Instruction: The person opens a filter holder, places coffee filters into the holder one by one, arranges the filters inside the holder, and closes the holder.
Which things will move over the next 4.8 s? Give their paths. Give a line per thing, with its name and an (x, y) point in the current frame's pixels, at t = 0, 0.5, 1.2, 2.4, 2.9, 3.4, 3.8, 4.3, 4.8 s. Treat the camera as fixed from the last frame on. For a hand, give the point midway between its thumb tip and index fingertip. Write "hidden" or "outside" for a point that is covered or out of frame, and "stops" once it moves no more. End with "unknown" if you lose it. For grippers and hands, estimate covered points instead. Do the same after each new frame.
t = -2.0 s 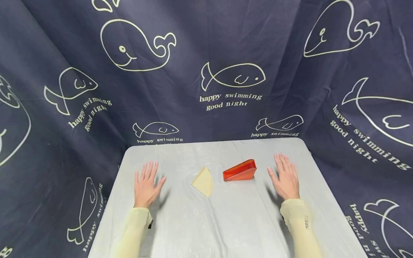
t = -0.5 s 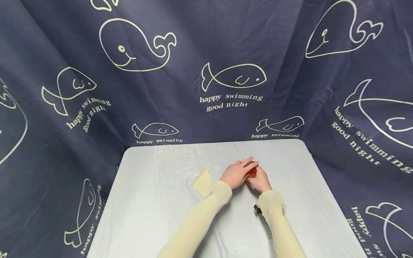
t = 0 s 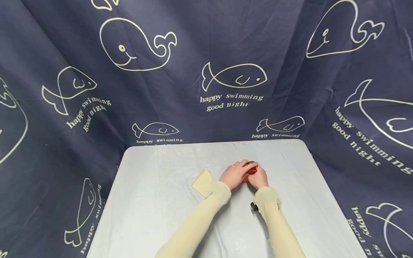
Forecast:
orange filter holder with hinged amber lid: (250, 171) (250, 172) (246, 172) (239, 174) (237, 174) (234, 175) stops
left hand: (258, 170) (257, 170) (253, 168) (234, 166) (225, 164) (219, 164) (214, 166) stops

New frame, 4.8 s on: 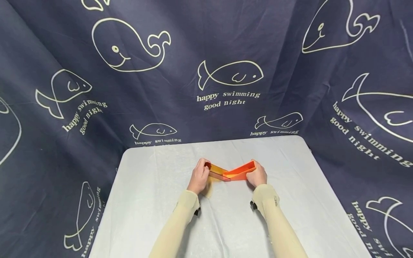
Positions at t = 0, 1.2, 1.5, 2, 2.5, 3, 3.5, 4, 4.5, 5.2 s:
orange filter holder with hinged amber lid: (232, 173) (232, 174) (231, 174) (228, 175) (228, 175) (240, 173) stops
brown paper coffee filter: (208, 188) (208, 188) (208, 188) (208, 188) (208, 188) (208, 188) (194, 186) (194, 184) (188, 183) (190, 185)
left hand: (212, 166) (212, 162) (205, 161) (195, 167) (197, 179) (200, 184) stops
right hand: (254, 171) (256, 171) (256, 167) (257, 160) (234, 159) (216, 168) (217, 169) (213, 172) (212, 173) (219, 171)

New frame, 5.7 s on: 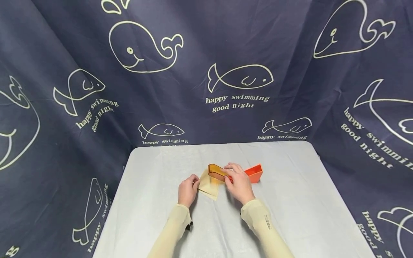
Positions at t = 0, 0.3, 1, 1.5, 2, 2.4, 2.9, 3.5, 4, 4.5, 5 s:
orange filter holder with hinged amber lid: (250, 175) (251, 175) (236, 178) stops
brown paper coffee filter: (208, 183) (202, 179) (208, 172) (215, 177) (218, 173) (218, 174) (218, 171) (221, 173) stops
left hand: (203, 182) (197, 175) (204, 167) (215, 168) (215, 171) (217, 171) (217, 173) (221, 171) (217, 169) stops
right hand: (227, 173) (228, 172) (225, 161) (223, 166) (227, 164) (228, 165) (229, 166) (228, 170) (230, 168) stops

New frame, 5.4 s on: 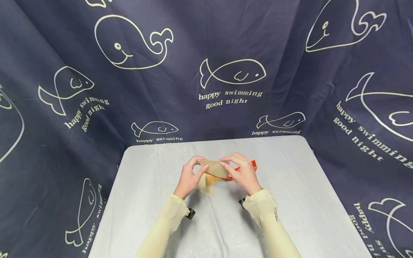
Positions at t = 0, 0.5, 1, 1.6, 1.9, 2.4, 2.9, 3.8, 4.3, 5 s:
brown paper coffee filter: (216, 169) (215, 168) (215, 166) (215, 164) (216, 163) (218, 165) (219, 164) (219, 166) (220, 167) (224, 166)
left hand: (212, 164) (215, 168) (215, 168) (216, 169) (215, 166) (216, 167) (215, 168) (217, 163) (219, 165) (222, 164)
right hand: (225, 163) (225, 162) (225, 161) (225, 161) (227, 161) (227, 161) (229, 160) (229, 162) (230, 163) (254, 157)

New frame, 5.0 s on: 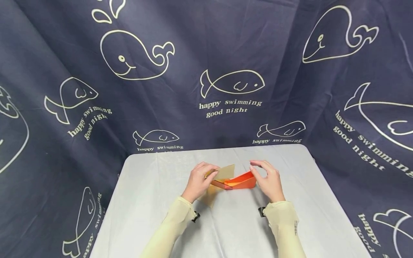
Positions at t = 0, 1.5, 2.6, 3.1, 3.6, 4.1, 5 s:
orange filter holder with hinged amber lid: (234, 183) (240, 182) (243, 180) (243, 180) (242, 180) (241, 179) (233, 180)
brown paper coffee filter: (224, 173) (243, 170) (246, 175) (247, 176) (246, 176) (245, 176) (243, 178)
left hand: (222, 171) (242, 171) (245, 177) (244, 178) (243, 176) (241, 176) (207, 165)

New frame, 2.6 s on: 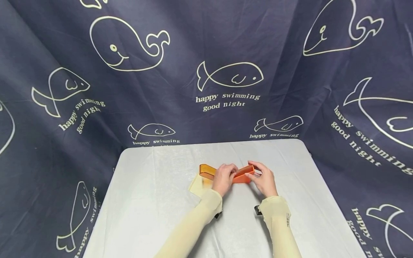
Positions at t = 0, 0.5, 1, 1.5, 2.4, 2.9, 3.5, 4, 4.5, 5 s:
orange filter holder with hinged amber lid: (239, 176) (239, 176) (239, 176) (238, 175) (230, 176) stops
left hand: (241, 172) (240, 173) (239, 172) (237, 172) (204, 160) (196, 177) (199, 185) (199, 187) stops

